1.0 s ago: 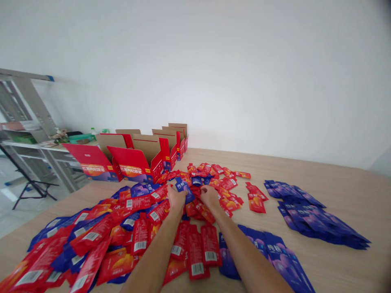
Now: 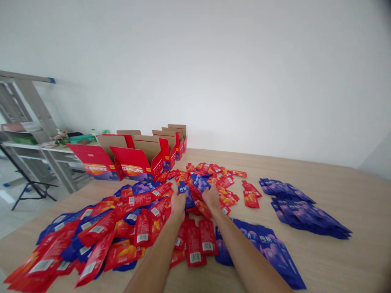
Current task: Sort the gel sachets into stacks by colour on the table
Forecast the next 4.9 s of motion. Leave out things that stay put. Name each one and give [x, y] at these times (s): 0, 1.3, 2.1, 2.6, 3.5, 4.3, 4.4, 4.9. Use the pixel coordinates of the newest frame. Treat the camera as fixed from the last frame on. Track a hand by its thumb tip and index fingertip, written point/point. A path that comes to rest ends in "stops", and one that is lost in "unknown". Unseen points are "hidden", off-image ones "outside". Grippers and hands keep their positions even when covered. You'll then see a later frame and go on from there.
blue gel sachet: [186, 195] [242, 239] [246, 246] hidden hidden hidden hidden hidden
blue gel sachet: [200, 183] [273, 255] [278, 258] hidden hidden hidden hidden hidden
row of overlapping blue sachets: [261, 251] [261, 251] [263, 255] [262, 257] [259, 255] [276, 261] [285, 264] [318, 273]
left hand: [188, 193]/[186, 190] [240, 234]/[234, 219] [246, 240]/[244, 234] [262, 261]/[246, 235] [255, 285]/[249, 241] outside/[265, 248] outside/[274, 251] outside/[306, 259]
right hand: [208, 188]/[208, 185] [276, 258]/[269, 242] [273, 261]/[269, 248] [281, 265]/[276, 247] [273, 285]/[264, 247] [291, 292]/[279, 252] outside/[287, 254] outside/[317, 262]

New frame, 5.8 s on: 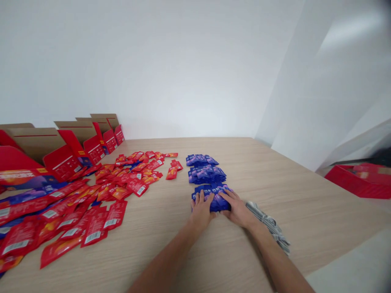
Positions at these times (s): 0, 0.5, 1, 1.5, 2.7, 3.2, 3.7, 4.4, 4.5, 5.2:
blue gel sachet: hidden hidden hidden hidden hidden hidden hidden [98, 213] [111, 212] [134, 213]
bunch of red gel sachets: [97, 225] [97, 225] [97, 225] [97, 225] [94, 223] [87, 228] stops
left hand: [215, 216]/[213, 194] [216, 211]/[214, 190] [216, 210]/[213, 189] [215, 214]/[210, 190] [95, 209]/[100, 204] [84, 202]/[89, 202] [75, 198]/[83, 200] [83, 190]/[92, 195] [97, 192]/[104, 194] [125, 213]/[132, 211]
right hand: [224, 212]/[220, 193] [224, 208]/[221, 190] [225, 210]/[222, 188] [219, 209]/[215, 188] [106, 213]/[108, 202] [97, 210]/[100, 201] [99, 207]/[100, 200] [98, 213]/[100, 208] [111, 210]/[112, 207] [129, 221]/[130, 216]

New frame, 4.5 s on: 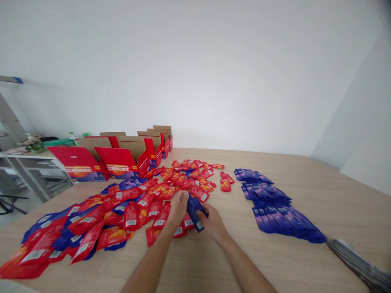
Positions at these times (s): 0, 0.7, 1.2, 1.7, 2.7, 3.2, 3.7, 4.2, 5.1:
blue gel sachet: [196, 213] [208, 219] [211, 221] stops
blue gel sachet: hidden hidden hidden hidden hidden [193, 172] [192, 177] [191, 181] [203, 219]
bunch of red gel sachets: [179, 227] [179, 227] [177, 214] [163, 218] [156, 216] stops
left hand: [187, 194]/[189, 196] [202, 217]/[205, 216] [200, 210]/[199, 197] [179, 208]/[178, 198] [191, 190]/[192, 184] [192, 177]/[193, 174] [191, 179]/[190, 174] [189, 180]/[191, 180] [194, 222]/[198, 202]
right hand: [198, 211]/[196, 209] [208, 226]/[205, 221] [200, 197]/[200, 183] [178, 202]/[179, 192] [198, 191]/[196, 184] [196, 183]/[195, 174] [199, 184]/[197, 174] [198, 187]/[198, 177] [206, 203]/[203, 199]

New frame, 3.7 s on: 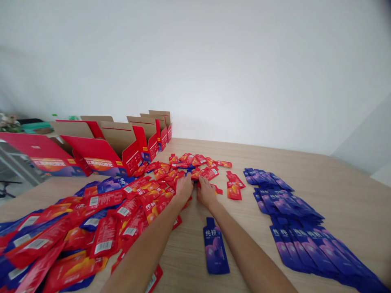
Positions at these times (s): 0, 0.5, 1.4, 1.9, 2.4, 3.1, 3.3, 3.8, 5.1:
blue gel sachet: [215, 248] [215, 248] [215, 248] [218, 252] [230, 225] [231, 231] stops
blue gel sachet: [192, 179] [190, 187] [206, 250] [204, 253] [218, 227] [215, 219] stops
left hand: [191, 181]/[190, 175] [188, 187]/[191, 186] [192, 255]/[199, 222] [195, 279]/[204, 241] [220, 246]/[222, 224] [203, 212]/[207, 202] [194, 190]/[197, 188] [184, 173]/[186, 172] [183, 161]/[184, 163]
right hand: [201, 189]/[199, 176] [200, 196]/[201, 181] [211, 224]/[207, 216] [219, 272]/[211, 243] [232, 252]/[223, 227] [218, 214]/[207, 204] [203, 192]/[197, 187] [190, 173]/[187, 169] [191, 160]/[189, 161]

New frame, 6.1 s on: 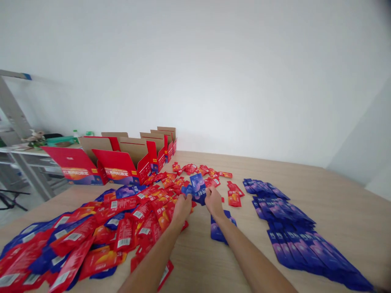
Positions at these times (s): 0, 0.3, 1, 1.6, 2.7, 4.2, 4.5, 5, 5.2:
blue gel sachet: [230, 222] [230, 222] [230, 222] [230, 222] [240, 227] [248, 234] stops
blue gel sachet: [217, 229] [217, 229] [217, 229] [217, 229] [230, 228] [237, 228] stops
blue gel sachet: [199, 188] [199, 210] [210, 237] [219, 227] [223, 223] [231, 221] [226, 225] stops
blue gel sachet: [187, 191] [190, 200] [202, 227] [208, 224] [218, 219] [221, 226] [220, 220] stops
blue gel sachet: hidden hidden hidden [192, 248] [192, 248] [195, 230] [201, 232] [211, 234] [217, 231]
right hand: [208, 188]/[205, 191] [209, 212]/[206, 217] [219, 232]/[215, 235] [233, 230]/[228, 226] [247, 252]/[235, 233] [234, 244]/[225, 231] [224, 247]/[215, 236] [216, 253]/[215, 228] [223, 245]/[220, 229]

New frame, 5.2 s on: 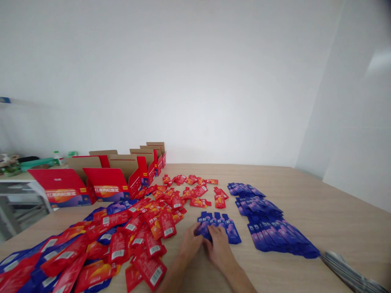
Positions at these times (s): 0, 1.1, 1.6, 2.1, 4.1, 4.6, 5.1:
red gel sachet: hidden hidden hidden hidden [116, 215] [130, 212] [136, 212]
bunch of red gel sachets: [150, 242] [150, 242] [150, 239] [143, 238] [139, 243] [139, 243] [146, 235]
right hand: [209, 240]/[207, 227] [202, 245]/[198, 229] [157, 240]/[153, 236] [117, 240]/[111, 242] [146, 211]/[144, 215] [144, 228]/[145, 212] [132, 265]/[132, 237]

